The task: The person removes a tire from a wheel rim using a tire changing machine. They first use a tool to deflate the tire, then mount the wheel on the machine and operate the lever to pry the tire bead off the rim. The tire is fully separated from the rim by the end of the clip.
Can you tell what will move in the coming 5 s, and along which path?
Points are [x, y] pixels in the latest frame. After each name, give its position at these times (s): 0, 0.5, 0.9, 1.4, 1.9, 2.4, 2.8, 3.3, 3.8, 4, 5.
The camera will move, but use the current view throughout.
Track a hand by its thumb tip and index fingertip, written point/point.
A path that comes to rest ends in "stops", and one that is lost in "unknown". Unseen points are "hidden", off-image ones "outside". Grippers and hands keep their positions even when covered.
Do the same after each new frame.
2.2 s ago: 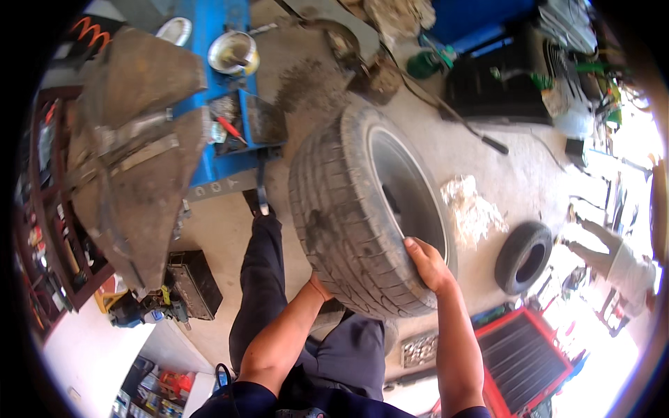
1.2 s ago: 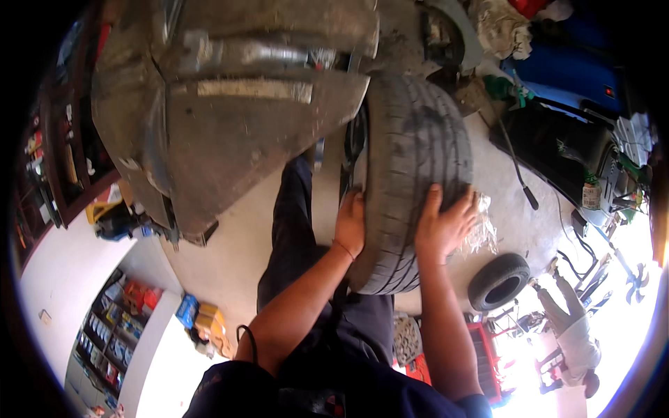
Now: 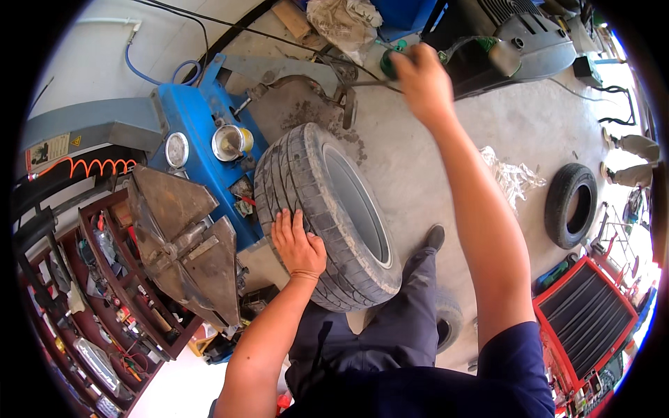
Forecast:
car wheel with worn tire and alloy rim: [328, 214] [332, 212] [329, 213] [328, 217] [330, 214] [314, 211] [311, 212] [314, 214] [320, 214] [323, 215] [329, 220]
bead breaker arm with black-grip lever: [366, 85] [343, 70] [335, 83] [331, 90] [335, 93] [319, 116] stops
left hand: [310, 233]/[300, 210] [314, 235]/[303, 212] [317, 239]/[305, 215] [318, 239]/[305, 215] [318, 242]/[306, 218] [322, 245]/[309, 221] [326, 245]/[313, 221] [324, 246]/[310, 222] [317, 245]/[303, 221] [316, 245]/[302, 222] [288, 272]/[296, 262]
right hand: [405, 56]/[415, 58] [335, 56]/[358, 38] [338, 77]/[362, 53] [334, 101]/[352, 82] [350, 96]/[370, 66] [355, 236]/[364, 231] [359, 237]/[368, 230] [355, 239]/[365, 231] [348, 238]/[361, 232] [347, 239]/[360, 233] [379, 263]/[378, 261]

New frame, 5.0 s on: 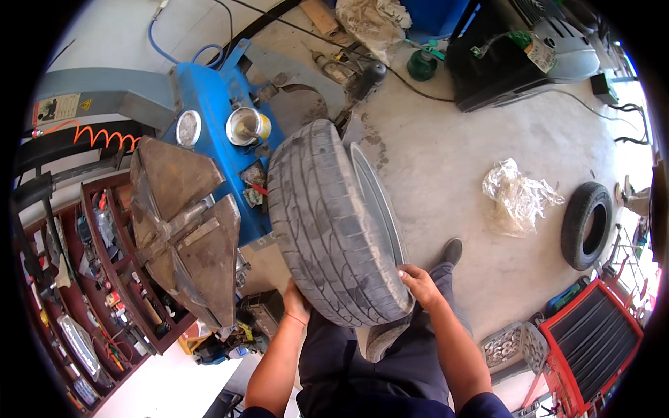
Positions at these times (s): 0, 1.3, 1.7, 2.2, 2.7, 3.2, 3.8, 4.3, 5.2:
car wheel with worn tire and alloy rim: [339, 222] [340, 250] [335, 227] [332, 209] [356, 240] [351, 218] [335, 212] [341, 213] [345, 214]
bead breaker arm with black-grip lever: [353, 99] [353, 99] [353, 99] [353, 99] [353, 99] [353, 99] [355, 41] [351, 48] [388, 66]
left hand: [289, 277]/[298, 267] [291, 283]/[313, 272] [301, 287]/[320, 279] [294, 272]/[309, 262] [259, 265]/[273, 258] [310, 240]/[303, 212] [319, 239]/[308, 210] [321, 241]/[311, 212] [323, 248]/[311, 220]
right hand: [392, 273]/[389, 271] [386, 260]/[391, 272] [404, 276]/[399, 275] [369, 257]/[368, 260] [366, 242]/[369, 259] [509, 87]/[503, 89] [362, 35]/[365, 26] [349, 61]/[366, 38] [421, 137]/[430, 126]

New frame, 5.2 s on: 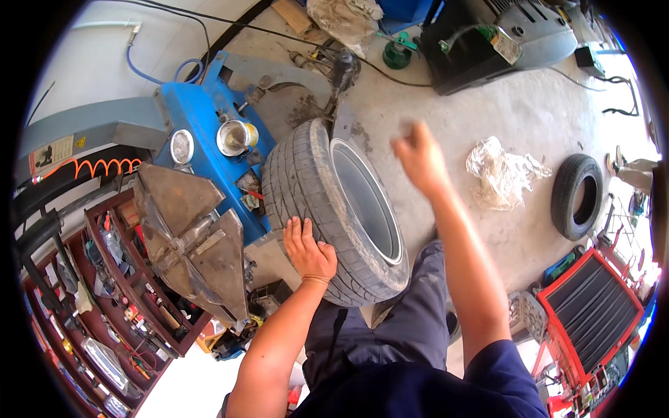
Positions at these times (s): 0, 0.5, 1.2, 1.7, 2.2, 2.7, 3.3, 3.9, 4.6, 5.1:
car wheel with worn tire and alloy rim: [334, 211] [345, 213] [342, 215] [335, 219] [340, 221] [329, 216] [329, 213] [349, 235] [324, 212] [335, 217]
left hand: [319, 242]/[306, 219] [320, 241]/[308, 218] [318, 241]/[306, 219] [317, 241]/[305, 218] [312, 238]/[301, 217] [311, 264]/[326, 256] [329, 259]/[342, 251] [313, 271]/[327, 261] unknown
right hand: [393, 140]/[403, 127] [385, 248]/[389, 244] [383, 249]/[385, 249] [367, 271]/[380, 247] [374, 262]/[377, 249] [390, 262]/[389, 254] [392, 261]/[392, 258] [368, 210]/[366, 213] [375, 253]/[375, 255] [391, 208]/[388, 213]

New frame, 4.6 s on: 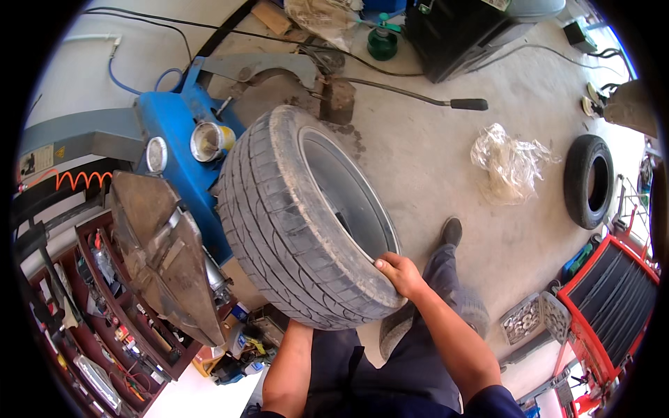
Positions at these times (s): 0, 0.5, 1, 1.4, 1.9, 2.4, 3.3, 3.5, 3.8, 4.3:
car wheel with worn tire and alloy rim: [309, 217] [320, 222] [318, 220] [307, 222] [302, 229] [301, 225] [313, 217] [316, 217] [315, 220] [323, 223]
bead breaker arm with black-grip lever: [397, 91] [397, 91] [318, 43] [290, 46] [274, 56] [259, 57] [274, 58] stops
right hand: [373, 263]/[375, 265] [388, 205]/[386, 213] [321, 21]/[338, 21] [289, 29]/[307, 19] [289, 37]/[314, 17] [281, 42]/[308, 20] [358, 291]/[382, 252] [356, 287]/[380, 247] [356, 288]/[378, 258] [355, 288]/[378, 263]

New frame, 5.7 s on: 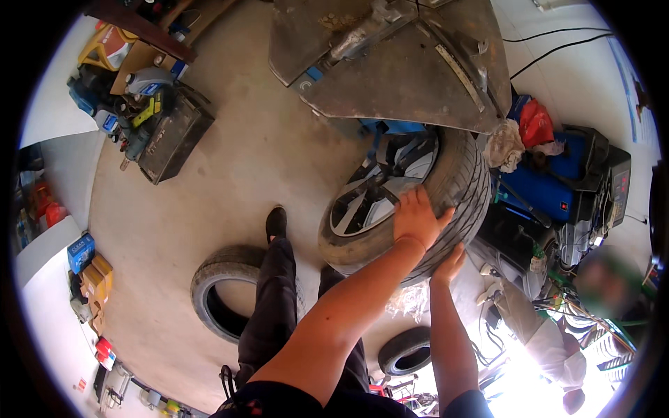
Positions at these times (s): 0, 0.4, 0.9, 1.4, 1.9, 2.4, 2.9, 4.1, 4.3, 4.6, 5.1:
car wheel with worn tire and alloy rim: [406, 204] [401, 214] [367, 257] [367, 260] [380, 253] [366, 202] hidden [430, 24] [431, 16] outside outside
left hand: [450, 210]/[419, 187] [424, 243]/[397, 213] [361, 311]/[345, 288] [355, 323]/[341, 307] [349, 323]/[365, 322] [305, 303]/[316, 285] [292, 137]/[271, 152] outside/[137, 29] outside/[128, 8] outside outside
right hand: [461, 243]/[459, 244] [433, 271]/[443, 270] [371, 223]/[378, 215] [367, 245]/[390, 234] [351, 263]/[368, 250] [365, 372]/[398, 352] unknown

